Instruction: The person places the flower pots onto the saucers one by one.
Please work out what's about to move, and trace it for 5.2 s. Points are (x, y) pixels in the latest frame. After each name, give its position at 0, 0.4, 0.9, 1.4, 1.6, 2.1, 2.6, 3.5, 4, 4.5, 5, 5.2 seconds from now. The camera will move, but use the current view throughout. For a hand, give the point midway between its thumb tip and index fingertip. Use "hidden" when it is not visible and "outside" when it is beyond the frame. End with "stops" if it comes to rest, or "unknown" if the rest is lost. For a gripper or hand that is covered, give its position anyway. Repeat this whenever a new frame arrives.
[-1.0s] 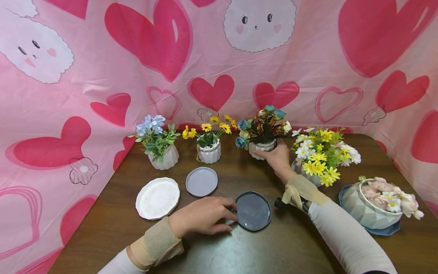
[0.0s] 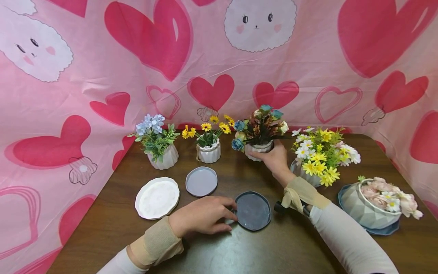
white ribbed pot with blue roses and brown foliage: (259, 139) (259, 139) (259, 140) (260, 141) (260, 141) (259, 141) (260, 143) (258, 146) (261, 147) (263, 152) (263, 155) (263, 156)
right hand: (259, 144) (259, 144) (259, 145) (260, 145) (259, 146) (259, 147) (258, 148) (258, 153) (261, 154) (263, 160) (262, 162) (260, 164)

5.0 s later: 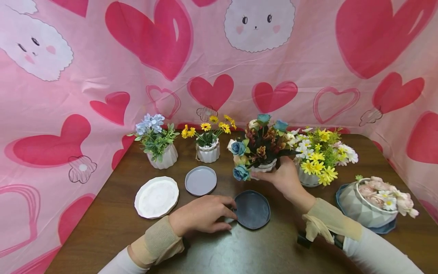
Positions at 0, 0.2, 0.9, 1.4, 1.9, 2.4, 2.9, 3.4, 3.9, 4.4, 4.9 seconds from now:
white ribbed pot with blue roses and brown foliage: (262, 155) (262, 155) (261, 160) (261, 163) (262, 164) (262, 166) (259, 168) (259, 171) (258, 172) (258, 175) (257, 177)
right hand: (261, 162) (259, 163) (258, 167) (260, 168) (261, 169) (260, 171) (258, 174) (258, 177) (257, 178) (256, 183) (256, 184)

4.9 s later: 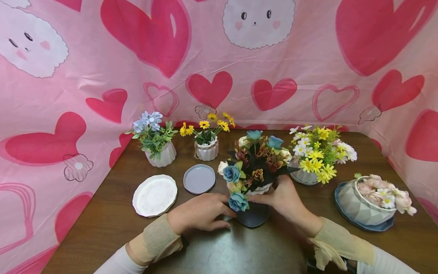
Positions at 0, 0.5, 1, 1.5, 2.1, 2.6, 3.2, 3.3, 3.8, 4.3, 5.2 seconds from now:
white ribbed pot with blue roses and brown foliage: (256, 176) (256, 178) (256, 181) (256, 184) (256, 187) (255, 187) (256, 188) (256, 188) (254, 189) stops
right hand: (255, 182) (256, 182) (255, 186) (255, 190) (254, 196) (254, 196) (253, 200) (254, 201) stops

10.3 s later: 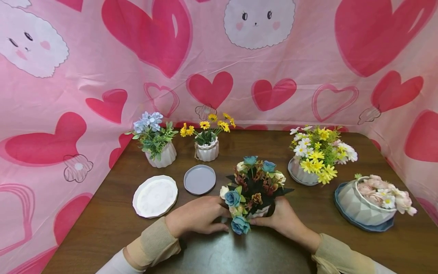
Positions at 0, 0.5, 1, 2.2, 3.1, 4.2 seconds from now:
white ribbed pot with blue roses and brown foliage: (255, 197) (255, 198) (255, 198) (255, 198) (254, 198) (256, 169)
dark gray saucer: (254, 226) (254, 226) (254, 226) (254, 226) (256, 225) (257, 195)
left hand: (230, 228) (230, 229) (229, 229) (228, 230) (229, 230) (236, 201)
right hand: (251, 209) (257, 207) (268, 210) (271, 221) (268, 232) (271, 202)

